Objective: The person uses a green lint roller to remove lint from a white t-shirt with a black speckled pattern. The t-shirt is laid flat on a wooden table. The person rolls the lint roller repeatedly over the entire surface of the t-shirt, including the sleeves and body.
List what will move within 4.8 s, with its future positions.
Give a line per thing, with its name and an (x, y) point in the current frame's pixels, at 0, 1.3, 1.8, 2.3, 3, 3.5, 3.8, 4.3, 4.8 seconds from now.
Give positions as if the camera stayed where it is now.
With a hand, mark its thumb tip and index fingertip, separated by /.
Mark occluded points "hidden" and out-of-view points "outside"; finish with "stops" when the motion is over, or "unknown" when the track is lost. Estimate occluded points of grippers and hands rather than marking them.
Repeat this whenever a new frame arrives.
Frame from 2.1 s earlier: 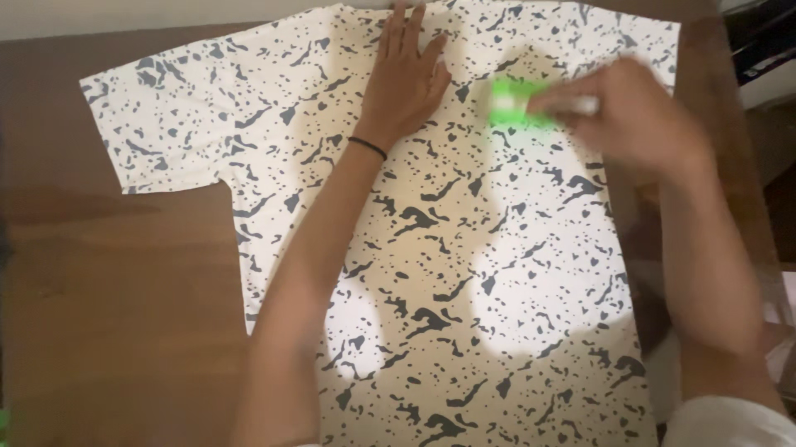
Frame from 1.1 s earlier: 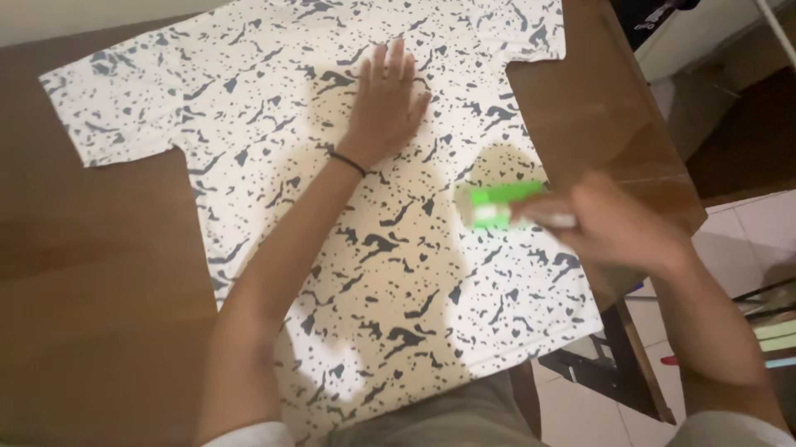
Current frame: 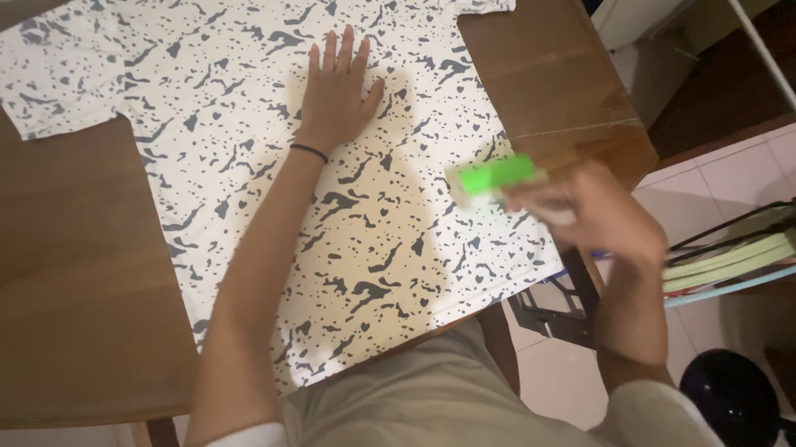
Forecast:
green lint roller: (496, 181) (412, 129) (422, 171) (424, 215) (380, 192) (383, 240) (298, 87) (326, 203) (325, 226)
left hand: (381, 83)/(363, 41) (344, 108)/(335, 75) (341, 108)/(328, 74) (332, 106)/(323, 75) (305, 126)/(294, 95) (294, 153)/(283, 108) (280, 242)/(257, 156) (279, 258)/(257, 158) (235, 292)/(229, 180)
right hand: (543, 211)/(506, 200) (444, 142)/(416, 135) (462, 219)/(426, 206) (468, 241)/(439, 229) (419, 241)/(386, 232) (438, 278)/(399, 262) (337, 111)/(306, 107) (370, 235)/(342, 233) (375, 257)/(333, 254)

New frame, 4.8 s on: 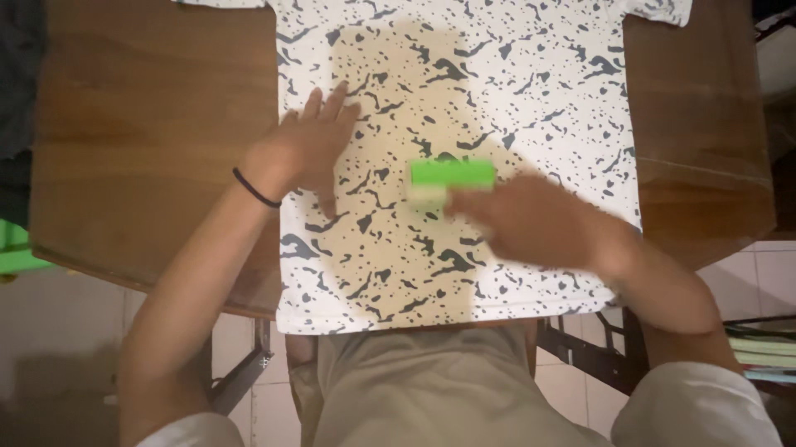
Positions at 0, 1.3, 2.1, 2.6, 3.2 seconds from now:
green lint roller: (451, 180) (409, 186) (385, 110) (370, 245) outside
left hand: (324, 217)/(351, 105) (297, 222)/(321, 103) (296, 220)/(321, 103) (292, 222)/(319, 103) (295, 216)/(307, 100)
right hand: (494, 227)/(448, 211) (434, 184)/(408, 189) (410, 163)/(390, 162) (390, 292)/(371, 278) outside

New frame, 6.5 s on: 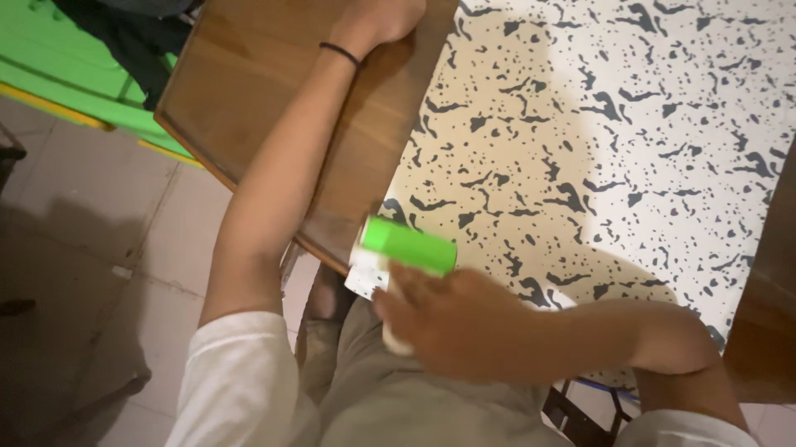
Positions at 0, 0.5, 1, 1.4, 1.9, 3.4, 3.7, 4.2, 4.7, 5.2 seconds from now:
green lint roller: (405, 252) (435, 172) outside (491, 112) (490, 27) (492, 34) outside (474, 279) (547, 4) (523, 225)
right hand: (417, 315)/(389, 279) (447, 227)/(418, 192) outside (549, 132)/(501, 131) (516, 80)/(481, 71) (485, 107)/(462, 85) (529, 5)/(499, 11) (494, 358)/(474, 323) (569, 54)/(531, 41) (547, 291)/(509, 261)

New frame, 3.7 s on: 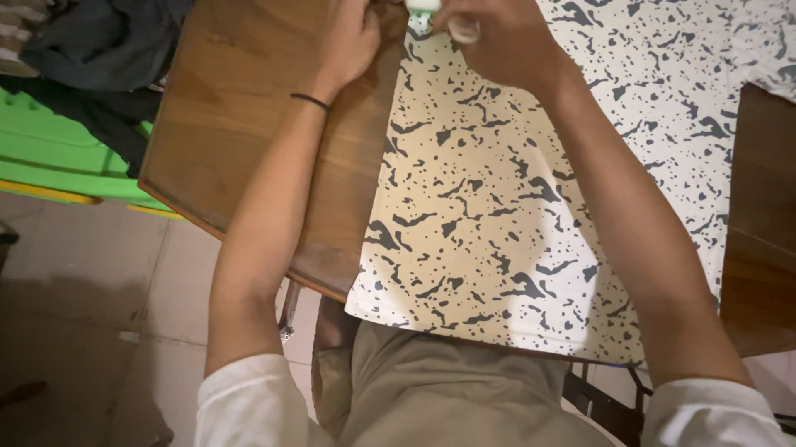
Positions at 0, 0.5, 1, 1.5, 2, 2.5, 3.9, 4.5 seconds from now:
green lint roller: (424, 5) (464, 285) (482, 21) (501, 225) (518, 124) (553, 149) (595, 318) (573, 66)
left hand: (368, 9)/outside (448, 51)/(444, 19) (424, 46)/(417, 1) (426, 47)/(420, 17) (440, 160)/(452, 113) (477, 277)/(460, 217) (525, 264)/(527, 217) (526, 265)/(531, 220)
right hand: (465, 25)/(439, 34) (496, 358)/(471, 327) (511, 62)/(474, 55) (535, 284)/(494, 262) (542, 157)/(515, 154) (581, 202)/(547, 186) (640, 406)/(592, 351) (606, 108)/(586, 106)

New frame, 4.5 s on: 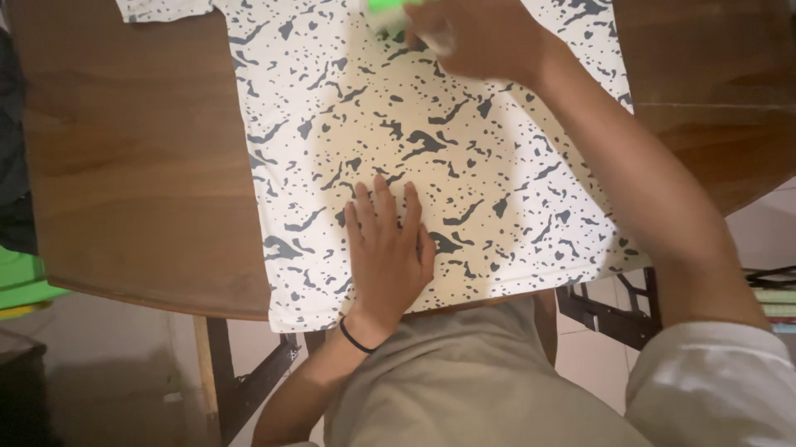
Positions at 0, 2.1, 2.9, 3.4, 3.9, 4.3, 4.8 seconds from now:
green lint roller: (391, 9) (469, 20) (583, 164) (573, 88) (593, 176) (550, 52) (623, 226)
left hand: (421, 227)/(407, 182) (431, 238)/(449, 180) (462, 227)/(484, 170) (477, 212)/(482, 173) (485, 210)/(481, 177) (478, 214)/(480, 174) (501, 198)/(523, 153)
right hand: (444, 38)/(426, 43) (511, 51)/(486, 32) (648, 199)/(594, 177) (633, 128)/(588, 114) (663, 219)/(609, 199) (593, 56)/(566, 57) (708, 270)/(642, 248)

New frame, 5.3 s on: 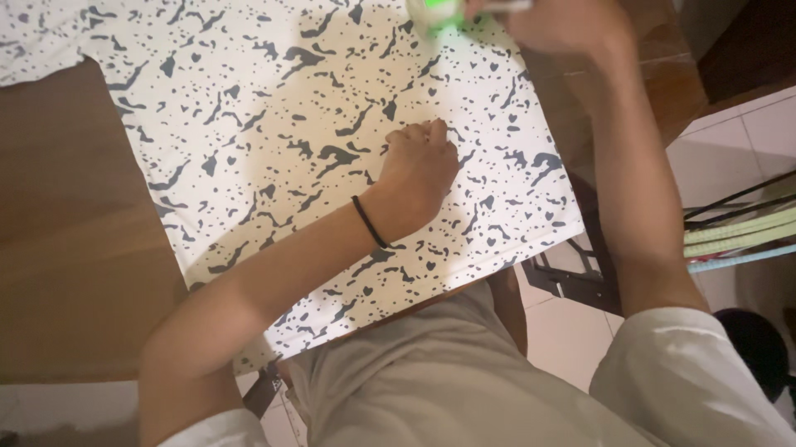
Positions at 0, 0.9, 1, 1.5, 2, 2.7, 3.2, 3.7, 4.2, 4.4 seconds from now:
green lint roller: (439, 11) (476, 7) (491, 25) (528, 119) outside outside outside outside outside outside
left hand: (439, 185)/(433, 156) (436, 178)/(433, 150) (426, 192)/(431, 152) (413, 93)/(427, 77) outside outside outside outside outside outside
right hand: (495, 12)/(477, 11) (509, 37)/(490, 24) (523, 57)/(499, 39) (584, 150)/(549, 147) outside outside outside outside outside outside

